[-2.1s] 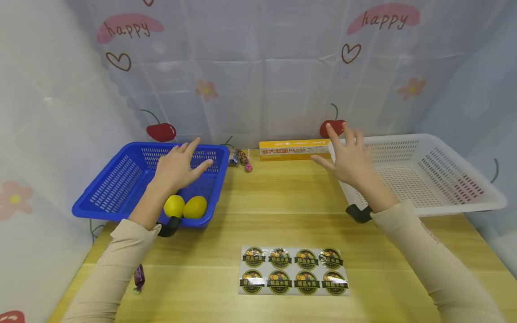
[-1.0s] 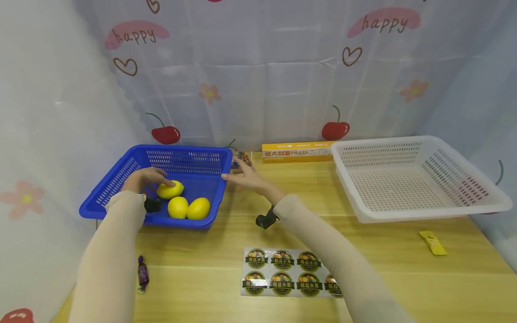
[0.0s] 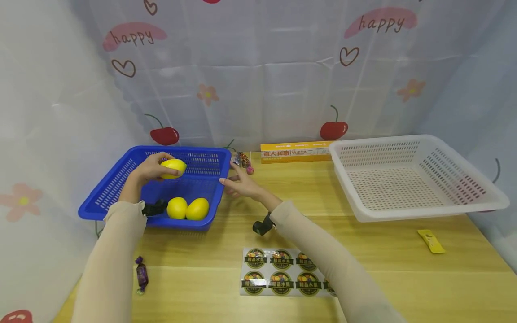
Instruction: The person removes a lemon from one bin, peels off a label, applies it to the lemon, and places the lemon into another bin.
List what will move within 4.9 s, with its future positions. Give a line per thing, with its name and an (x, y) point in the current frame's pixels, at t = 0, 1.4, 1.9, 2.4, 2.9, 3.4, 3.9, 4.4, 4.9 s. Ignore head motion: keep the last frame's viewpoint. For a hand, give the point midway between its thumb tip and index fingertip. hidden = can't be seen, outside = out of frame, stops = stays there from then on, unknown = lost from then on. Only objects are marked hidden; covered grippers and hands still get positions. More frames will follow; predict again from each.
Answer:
yellow lemon: (172, 168) (257, 176) (276, 195) (282, 202) stops
round dark fruit sticker: (331, 259) (331, 259) (331, 259) (331, 259) (330, 260) (327, 256) (314, 254) (319, 236) (305, 215)
white sticker sheet: (294, 273) (294, 273) (294, 273) (294, 273) (294, 273) (292, 270) (279, 268) stops
left hand: (180, 168) (263, 177) (282, 196) (288, 203) (282, 200) (283, 211) (297, 258) (297, 250) (280, 194)
right hand: (228, 170) (305, 219) (318, 234) (326, 250) (328, 257) (325, 253) (315, 250) (324, 234) (311, 214)

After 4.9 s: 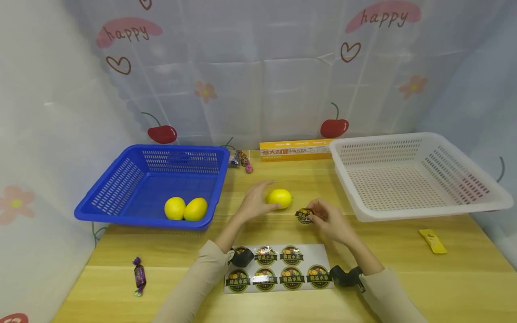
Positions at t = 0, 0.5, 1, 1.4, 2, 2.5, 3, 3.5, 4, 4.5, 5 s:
yellow lemon: (279, 198) (279, 198) (275, 181) (278, 181) (275, 179) (275, 179) (278, 176) (278, 179) (286, 172) (356, 141) (367, 149)
round dark fruit sticker: (305, 215) (301, 197) (292, 180) (279, 174) (276, 179) (280, 181) (281, 177) (279, 180) (290, 170) (360, 139) (368, 145)
left hand: (279, 193) (284, 196) (279, 172) (276, 171) (274, 168) (279, 167) (275, 168) (272, 172) (271, 166) (199, 169) (182, 189)
right hand: (311, 214) (306, 195) (297, 176) (286, 171) (285, 171) (285, 170) (283, 173) (289, 176) (294, 162) (364, 131) (374, 140)

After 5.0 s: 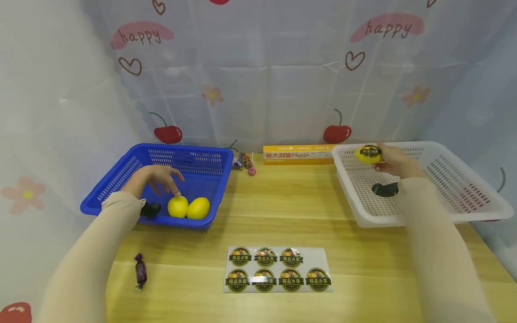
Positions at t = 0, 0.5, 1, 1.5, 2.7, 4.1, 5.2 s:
yellow lemon: (369, 154) (362, 166) (353, 174) stops
yellow lemon: (178, 206) (178, 207) (180, 207) (177, 196) (231, 163) (272, 213) (273, 217)
round dark fruit sticker: (370, 151) (362, 164) (357, 176) (361, 177) (356, 179) stops
left hand: (186, 188) (186, 204) (187, 205) (186, 196) (236, 160) (278, 211) (277, 217)
right hand: (376, 146) (366, 160) (360, 169) (361, 170) (348, 174) (358, 170) (344, 195)

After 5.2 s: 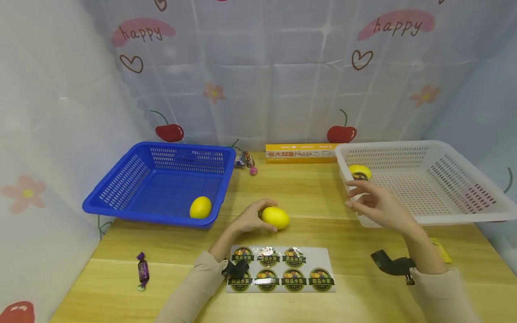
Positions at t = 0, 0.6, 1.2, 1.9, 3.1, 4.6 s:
round dark fruit sticker: (294, 257) (294, 257) (294, 257) (294, 260) (293, 259) (301, 216)
left hand: (279, 217) (282, 214) (284, 209) (276, 216) (281, 257) (282, 219)
right hand: (348, 195) (305, 239) (302, 256) (303, 258) (298, 258) (307, 215)

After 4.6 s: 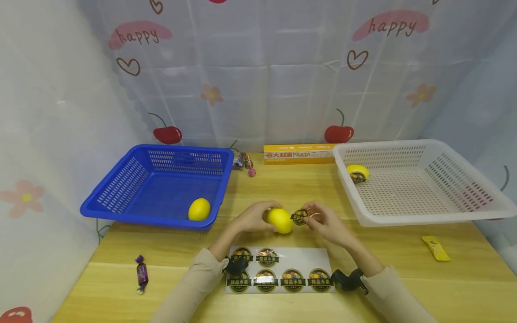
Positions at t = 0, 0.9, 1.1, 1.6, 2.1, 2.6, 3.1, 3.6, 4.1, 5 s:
yellow lemon: (280, 221) (277, 181) (279, 175) (282, 174) (286, 172) (289, 174) (287, 178) (314, 168) (383, 148) (387, 164)
round dark fruit sticker: (300, 216) (296, 177) (290, 172) (285, 173) (288, 174) (288, 177) (288, 178) (318, 166) (385, 146) (387, 161)
left hand: (281, 219) (278, 171) (280, 165) (284, 162) (286, 161) (283, 167) (282, 168) (267, 173) (202, 183) (199, 207)
right hand: (305, 216) (305, 174) (300, 170) (291, 173) (292, 169) (294, 170) (296, 171) (318, 157) (390, 137) (389, 157)

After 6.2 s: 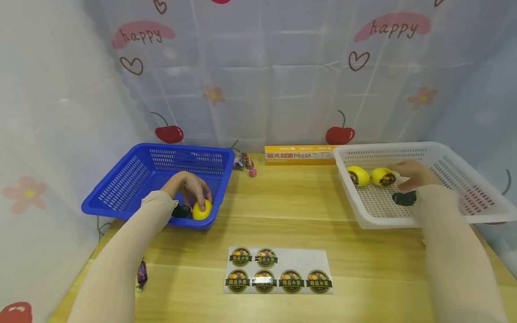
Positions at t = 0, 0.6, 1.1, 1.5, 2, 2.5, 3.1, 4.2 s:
yellow lemon: (202, 209) (198, 184) (214, 160) (248, 174) (271, 191) (281, 205) stops
left hand: (209, 209) (208, 180) (219, 157) (252, 173) (275, 190) (283, 202) (284, 206) (266, 255)
right hand: (392, 165) (390, 155) (381, 166) (358, 174) (324, 195) (305, 213) (286, 237) (285, 254)

